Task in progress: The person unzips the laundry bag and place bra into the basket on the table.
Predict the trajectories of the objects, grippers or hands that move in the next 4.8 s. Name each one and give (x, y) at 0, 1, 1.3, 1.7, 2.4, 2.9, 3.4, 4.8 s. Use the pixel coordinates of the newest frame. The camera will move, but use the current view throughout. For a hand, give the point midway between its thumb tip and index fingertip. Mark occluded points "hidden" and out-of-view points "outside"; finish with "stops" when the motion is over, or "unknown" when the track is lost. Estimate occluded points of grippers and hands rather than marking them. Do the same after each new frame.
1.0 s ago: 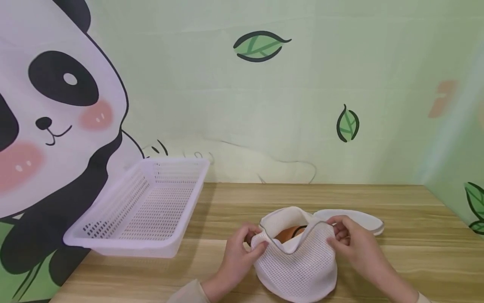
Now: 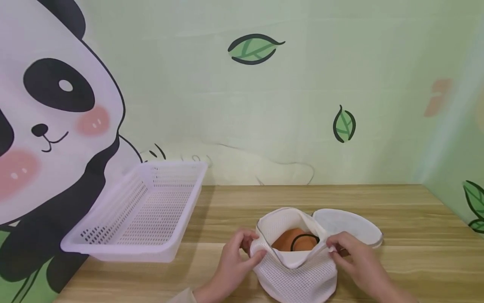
left hand: (258, 238) (254, 226) (260, 215) (276, 210) (300, 223) (297, 232) (293, 233) (291, 236)

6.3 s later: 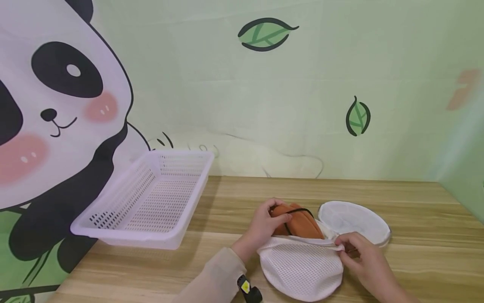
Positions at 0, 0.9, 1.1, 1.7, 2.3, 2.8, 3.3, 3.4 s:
orange bra with black straps: (297, 224) (291, 216) (289, 213) (283, 203) (279, 198) (269, 189) (256, 180) hidden
left hand: (284, 207) (274, 198) (270, 195) (262, 186) (259, 179) (249, 170) (238, 161) unknown

